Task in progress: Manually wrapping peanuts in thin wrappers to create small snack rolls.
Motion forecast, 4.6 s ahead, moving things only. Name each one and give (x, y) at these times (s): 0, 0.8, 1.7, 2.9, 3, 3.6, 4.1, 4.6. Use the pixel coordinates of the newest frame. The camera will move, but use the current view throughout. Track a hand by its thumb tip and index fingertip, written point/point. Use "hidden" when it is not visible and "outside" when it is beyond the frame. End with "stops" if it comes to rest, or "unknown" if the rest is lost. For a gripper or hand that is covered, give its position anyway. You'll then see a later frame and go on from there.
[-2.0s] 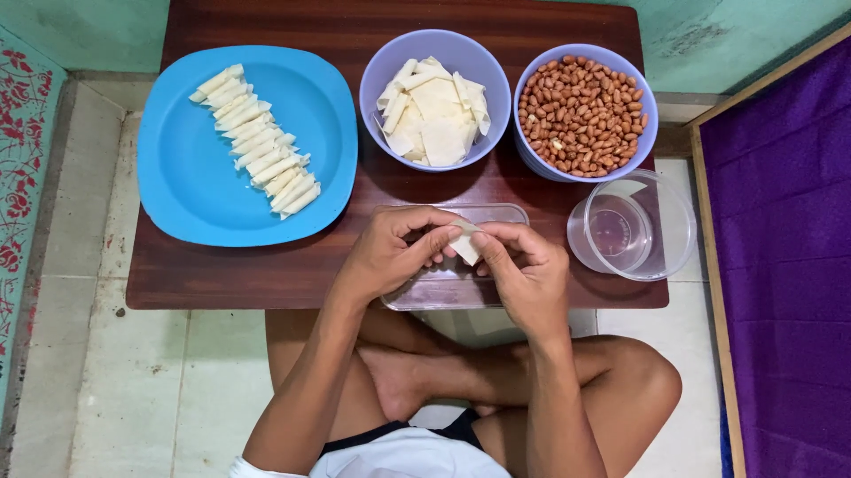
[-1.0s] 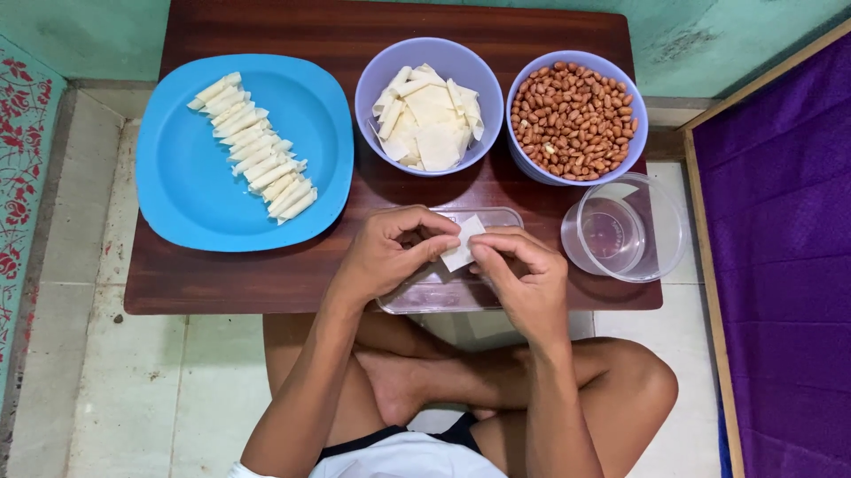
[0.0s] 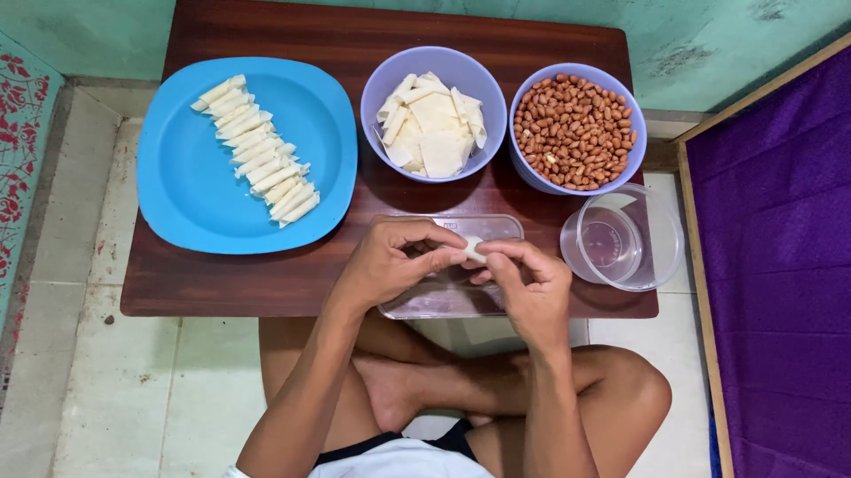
small white wrapper: (473, 250) (464, 248) (467, 249) (453, 259) stops
left hand: (462, 259)/(463, 251) (451, 241)/(458, 240) (449, 241)/(460, 237) (445, 225)/(453, 229) (445, 226)/(453, 231) (548, 110)/(570, 84) (550, 106)/(569, 98) (549, 95)/(565, 89)
right hand: (488, 253)/(481, 251) (484, 247)/(484, 237) (486, 242)/(481, 234) (457, 279)/(459, 269) (455, 281)/(455, 274) (574, 143)/(578, 107) (582, 154)/(574, 127) (597, 132)/(588, 118)

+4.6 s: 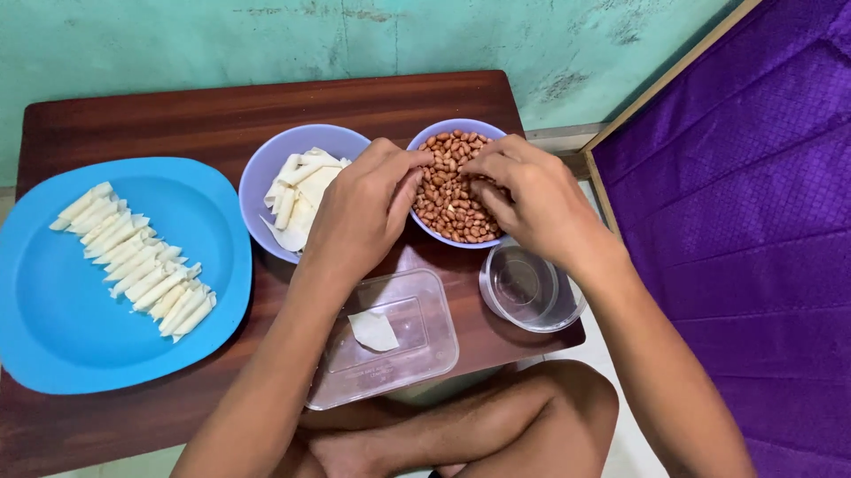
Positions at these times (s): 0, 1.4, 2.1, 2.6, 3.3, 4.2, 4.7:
left hand: (414, 175)/(431, 164) (418, 179)/(429, 168) (419, 183)/(428, 172) (423, 183)/(428, 172) (422, 189)/(428, 177) (359, 366)/(368, 356) (356, 362)/(359, 363)
right hand: (480, 189)/(468, 176) (463, 204)/(455, 171) (474, 184)/(467, 183) (486, 186)/(475, 181) (482, 182)/(473, 179) (391, 349)/(381, 339) (363, 360)/(362, 355)

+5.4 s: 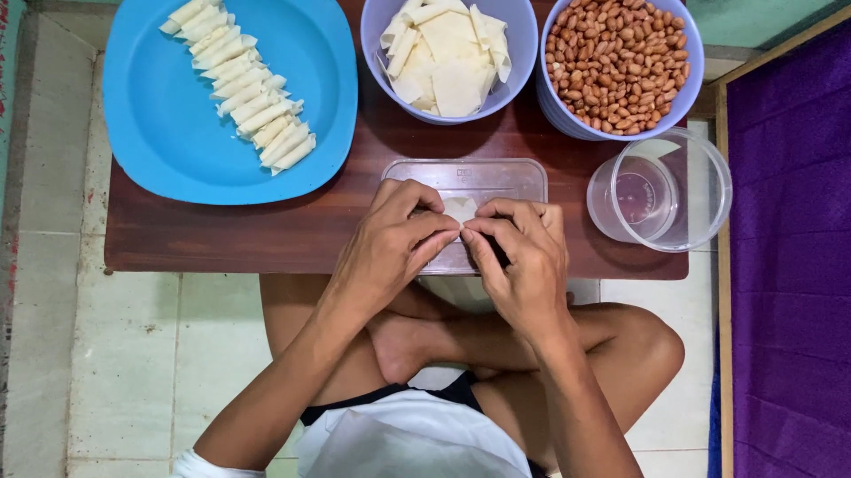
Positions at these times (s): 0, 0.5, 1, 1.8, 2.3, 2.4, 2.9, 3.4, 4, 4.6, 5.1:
small white wrapper: (459, 212) (459, 214) (463, 216) (457, 211) (453, 204) (453, 204) (453, 202) (440, 223) (437, 223) (435, 231) (436, 237)
left hand: (451, 231)/(450, 232) (452, 231)/(451, 228) (457, 231)/(453, 232) (455, 226)/(449, 228) (453, 220)/(449, 222) (452, 219)/(449, 220) (454, 217)/(448, 214) (455, 237)/(451, 214) (443, 234)/(435, 225) (447, 244)/(429, 214) (457, 264)/(445, 224)
right hand: (466, 229)/(468, 229) (465, 226)/(465, 227) (467, 224)/(467, 227) (466, 226)/(466, 224) (463, 214)/(464, 216) (462, 215)/(462, 218) (464, 210)/(463, 211) (457, 225)/(452, 223) (452, 227)/(448, 216) (449, 235)/(429, 234) (445, 240)/(434, 264)

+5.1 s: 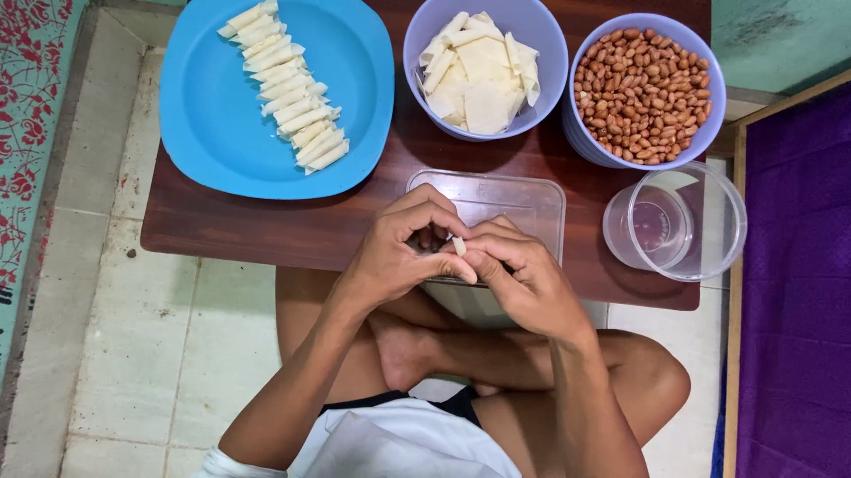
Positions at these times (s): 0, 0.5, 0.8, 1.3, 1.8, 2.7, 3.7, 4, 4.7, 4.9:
small white wrapper: (459, 244) (459, 230) (455, 231) (455, 233) (464, 234) (456, 232) (456, 238) (450, 239) (473, 235) (471, 232)
left hand: (477, 272)/(468, 233) (471, 240)/(463, 229) (474, 243)/(470, 214) (466, 242)/(469, 231) (461, 238)/(463, 232) (468, 240)/(470, 229) (465, 243)/(465, 236) (466, 243)/(466, 237) (463, 240)/(464, 229) (458, 238)/(455, 213)
right hand: (468, 248)/(454, 270) (459, 249)/(456, 230) (464, 241)/(450, 229) (472, 243)/(469, 235) (476, 244)/(475, 233) (480, 239)/(476, 228) (481, 242)/(475, 233) (469, 247)/(465, 237) (473, 240)/(475, 231) (479, 238)/(480, 229)

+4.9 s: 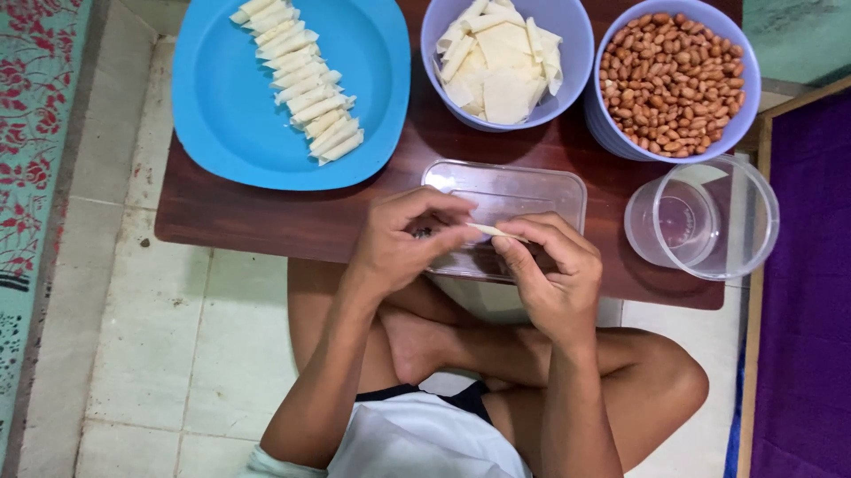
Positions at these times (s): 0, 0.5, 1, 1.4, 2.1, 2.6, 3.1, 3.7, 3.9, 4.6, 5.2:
small white wrapper: (489, 231) (479, 241) (468, 244) (381, 229) (301, 129) (309, 131) (319, 167) stops
left hand: (477, 237)/(475, 211) (483, 251)/(483, 234) (473, 250)/(477, 236) (391, 235)/(396, 223) (314, 144)/(311, 147) (313, 142)/(309, 151) (308, 140)/(306, 145) (478, 231)/(475, 186) (477, 231)/(477, 195) (472, 235)/(469, 192) (456, 229)/(470, 200)
right hand: (498, 237)/(499, 228) (490, 247)/(491, 237) (484, 250)/(480, 241) (411, 224)/(397, 221) (323, 125)/(319, 130) (335, 130)/(325, 132) (356, 140)/(346, 137) (496, 242)/(492, 227) (504, 245)/(498, 230) (509, 264)/(499, 242) (515, 254)/(499, 234)

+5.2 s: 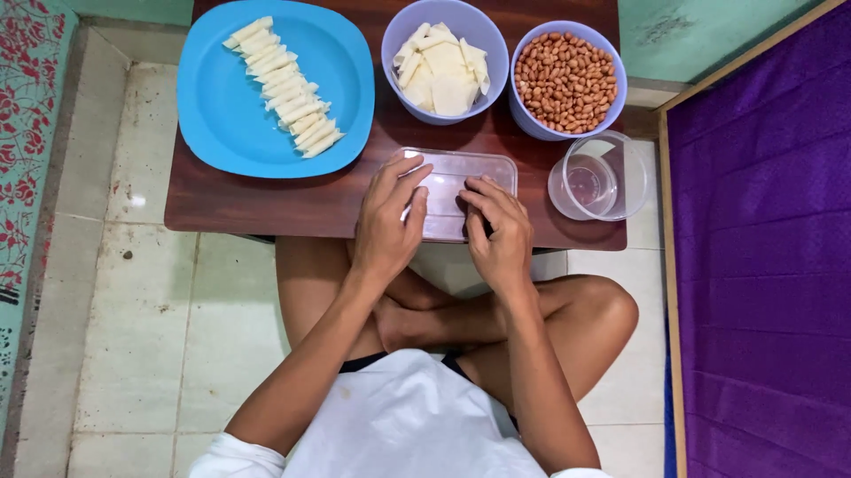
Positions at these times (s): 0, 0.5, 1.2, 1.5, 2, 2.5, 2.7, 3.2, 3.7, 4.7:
white wrapper sheet: hidden hidden hidden hidden (437, 42) (448, 58) (449, 66) (443, 74) stops
left hand: (425, 189)/(433, 165) (373, 70)/(384, 43) (386, 43)/(396, 14) (373, 44)/(384, 17) (376, 48)/(386, 25) (435, 30)/(443, 28) (434, 46)/(435, 38) (414, 91)/(431, 75) (441, 80)/(446, 40) (414, 41)/(417, 22)
right hand: (473, 209)/(459, 193) (429, 85)/(416, 77) (431, 81)/(445, 56) (457, 65)/(447, 62) (455, 44)/(448, 38) (462, 70)/(459, 51) (464, 72)/(463, 63) (497, 63)/(492, 47) (475, 73)/(469, 62) (486, 57)/(480, 36)

